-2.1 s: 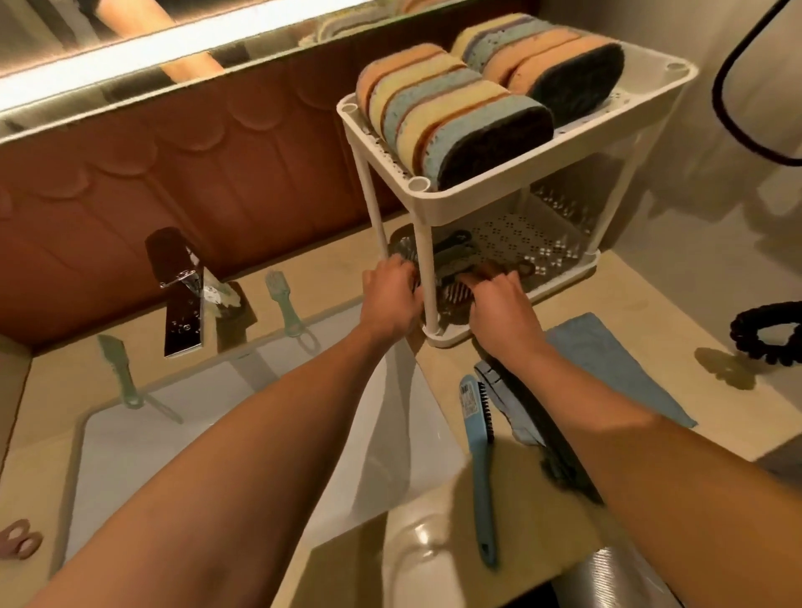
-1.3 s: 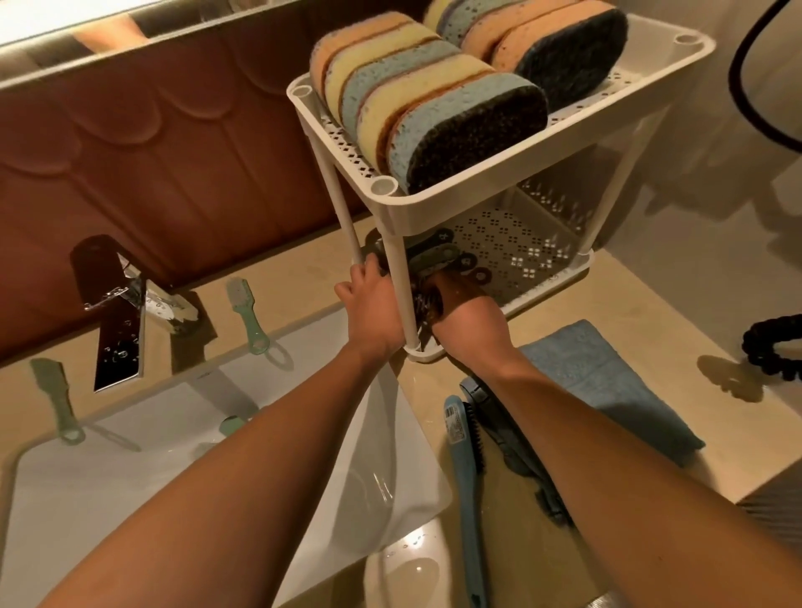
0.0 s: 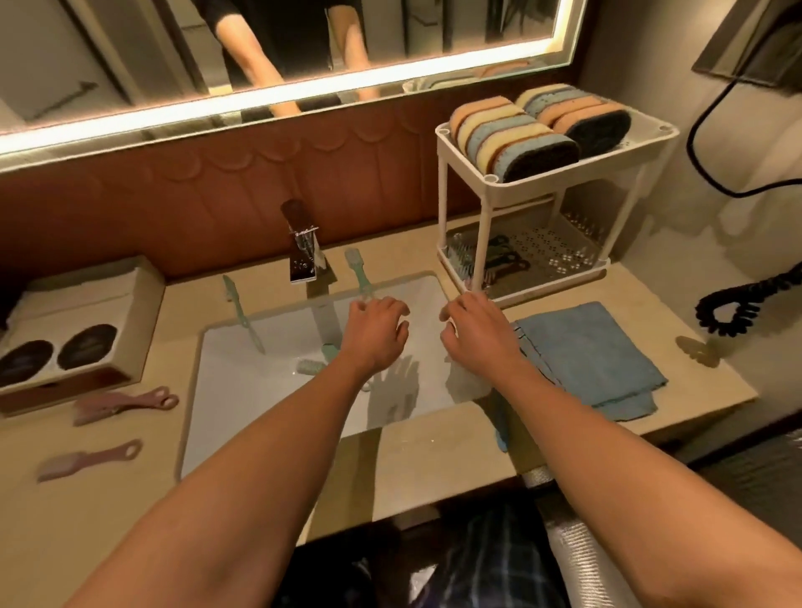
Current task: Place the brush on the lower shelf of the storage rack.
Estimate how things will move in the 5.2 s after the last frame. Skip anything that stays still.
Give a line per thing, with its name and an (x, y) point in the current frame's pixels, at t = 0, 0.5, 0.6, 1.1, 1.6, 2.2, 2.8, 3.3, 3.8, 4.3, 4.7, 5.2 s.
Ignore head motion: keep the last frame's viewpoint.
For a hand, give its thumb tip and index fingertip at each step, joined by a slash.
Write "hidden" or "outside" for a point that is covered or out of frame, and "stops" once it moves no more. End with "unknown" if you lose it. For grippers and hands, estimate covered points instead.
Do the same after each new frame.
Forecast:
pink brush: (128, 399) (128, 399) (128, 399) (128, 399) (128, 399) (112, 410) (126, 415) (207, 372) (388, 332) (478, 311) (535, 307) (525, 282)
pink brush: (123, 409) (123, 409) (123, 409) (123, 409) (123, 409) (123, 409) (132, 428) (171, 399) (335, 340) (420, 319) (448, 304) (440, 284)
left hand: (406, 319)/(407, 309) (273, 364)/(276, 348) (231, 376)/(233, 361) (84, 448)/(73, 422) (45, 477)/(56, 453) (59, 480)/(56, 462) (97, 440)/(84, 423) (137, 405)/(132, 398) (306, 346)/(302, 345) (403, 317)/(396, 317) (413, 304)/(417, 299) (413, 288)/(415, 282)
right hand: (446, 325)/(444, 313) (299, 368)/(295, 351) (258, 384)/(253, 367) (101, 439)/(95, 426) (56, 451)/(55, 418) (116, 439)/(77, 403) (105, 424)/(107, 416) (180, 386)/(173, 379) (355, 350)/(342, 336) (449, 328)/(437, 311) (508, 316)/(498, 301) (504, 294)/(493, 275)

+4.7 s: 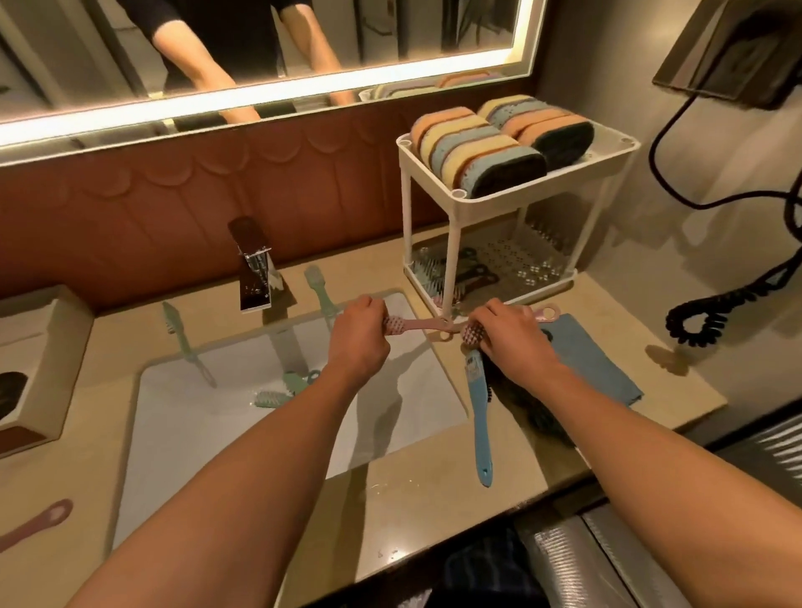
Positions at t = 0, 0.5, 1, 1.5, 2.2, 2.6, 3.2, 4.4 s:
pink brush: (509, 325) (497, 297) (465, 302) (474, 295) (476, 292) (474, 293) (491, 296) hidden
pink brush: (419, 325) (410, 302) (416, 291) (436, 292) (455, 290) (471, 284) (471, 284) hidden
left hand: (382, 327)/(386, 321) (380, 309)/(383, 303) (388, 302)/(388, 292) (417, 294)/(414, 291) (441, 292)/(443, 292) (440, 316)/(444, 297) (428, 347)/(417, 314) outside/(2, 511)
right hand: (483, 336)/(471, 320) (477, 312)/(465, 292) (465, 302)/(456, 298) (473, 297)/(474, 304) (472, 302)/(468, 291) (473, 307)/(471, 306) (439, 337)/(436, 327) (74, 500)/(71, 466)

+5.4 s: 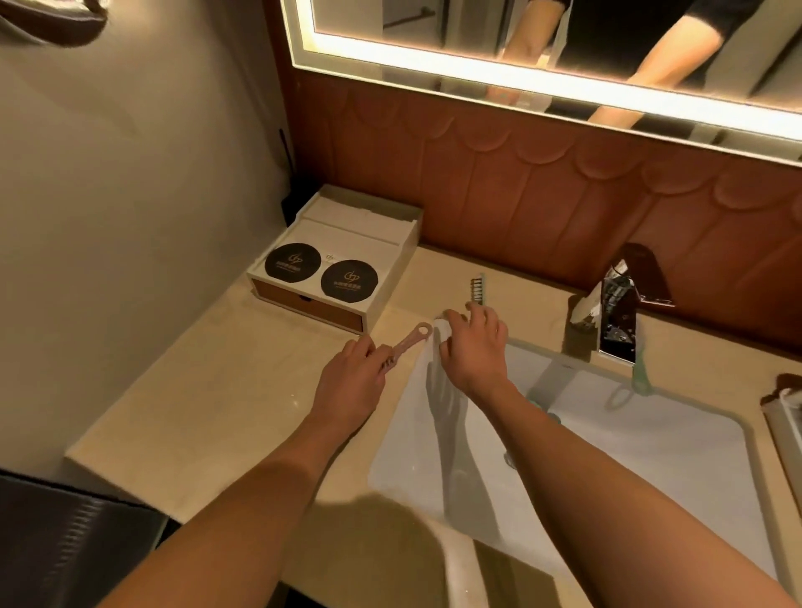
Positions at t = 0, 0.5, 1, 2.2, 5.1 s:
pink brush: (403, 345) (425, 326) (432, 330) (716, 455) hidden
green brush: (479, 301) (479, 299) (470, 320) (772, 519) outside
left hand: (383, 366)/(389, 350) (401, 349)/(414, 332) (404, 348)/(411, 336) (694, 467)/(705, 464) unknown
right hand: (450, 337)/(448, 312) (460, 321)/(472, 304) (479, 323)/(479, 314) (798, 532)/(781, 499) outside

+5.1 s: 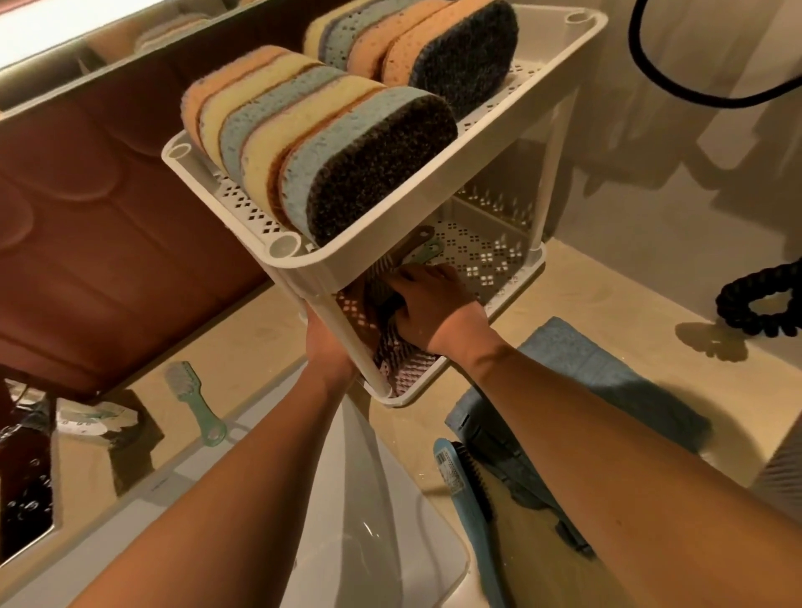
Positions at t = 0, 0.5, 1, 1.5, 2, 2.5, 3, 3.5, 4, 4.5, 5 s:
green brush: (415, 266) (405, 269) (404, 268) (388, 292) hidden hidden hidden hidden hidden hidden hidden
green brush: (195, 402) (195, 402) (195, 402) (195, 402) (195, 402) (195, 402) (195, 402) (201, 426) (197, 489) (233, 506) (277, 489)
green brush: (203, 604) (203, 604) (203, 604) (203, 604) (203, 604) (203, 604) (203, 604) (203, 604) (203, 604) (216, 575) (197, 570)
right hand: (399, 310)/(385, 280) (400, 308)/(388, 275) (403, 302)/(391, 271) (409, 355)/(413, 343) (357, 465)/(349, 440) (196, 511)/(181, 475) (171, 460)/(170, 399) (166, 422)/(175, 402) (187, 511)/(172, 509) (222, 518)/(204, 520) (237, 504)/(221, 509)

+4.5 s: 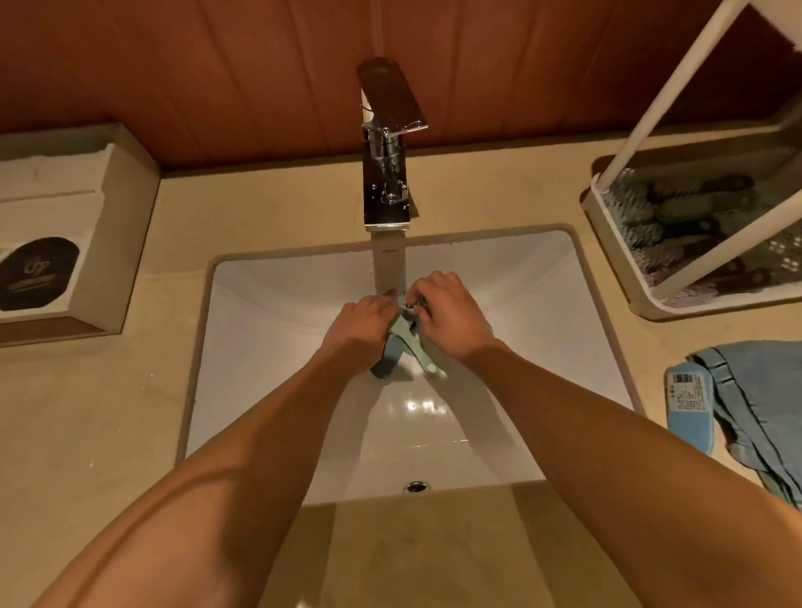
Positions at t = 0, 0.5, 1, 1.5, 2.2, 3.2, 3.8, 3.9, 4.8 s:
green brush: (424, 305) (459, 315) (508, 323) (669, 355) outside (770, 230) (790, 231) (791, 230) outside
green brush: (411, 341) (409, 328) (432, 339) (591, 350) (737, 255) outside outside outside (801, 204)
left hand: (385, 328)/(397, 300) (389, 334)/(391, 316) (429, 346)/(408, 327) (528, 326)/(513, 308) (654, 264)/(627, 239) (740, 236)/(712, 196) (711, 238)/(720, 223) (714, 239)/(719, 223) (695, 235)/(687, 235)
right hand: (425, 307)/(411, 299) (437, 305)/(422, 300) (476, 319)/(458, 312) (608, 365)/(578, 348) outside/(786, 304) (739, 268)/(722, 252) (728, 263)/(733, 226) (731, 263)/(733, 228) (746, 268)/(739, 225)

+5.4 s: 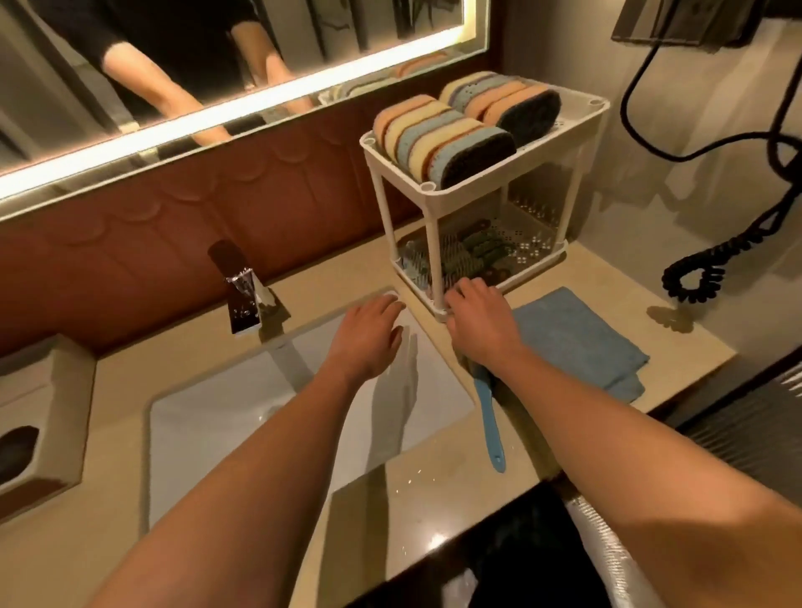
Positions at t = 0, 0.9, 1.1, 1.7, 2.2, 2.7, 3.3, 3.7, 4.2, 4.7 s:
green brush: (257, 436) (257, 436) (257, 436) (256, 412) (255, 417) (253, 429) (275, 425) (316, 387) (395, 332) (417, 340)
small blue brush: hidden (305, 418) (305, 418) (302, 411) (329, 417) (332, 426) (333, 404) (375, 365) (481, 310) (500, 292)
left hand: (403, 326)/(404, 301) (286, 446)/(286, 428) (277, 448)/(276, 431) (268, 441)/(280, 420) (265, 438)/(272, 428) (267, 440)/(269, 440) (278, 421)/(285, 406) (312, 374)/(313, 377) (377, 330)/(372, 326) (391, 343)/(386, 343)
right hand: (451, 314)/(450, 300) (337, 423)/(331, 410) (326, 424)/(321, 411) (303, 425)/(303, 433) (303, 428)/(302, 421) (316, 437)/(310, 440) (335, 401)/(319, 395) (402, 367)/(363, 354) (472, 339)/(439, 315) (500, 321)/(463, 296)

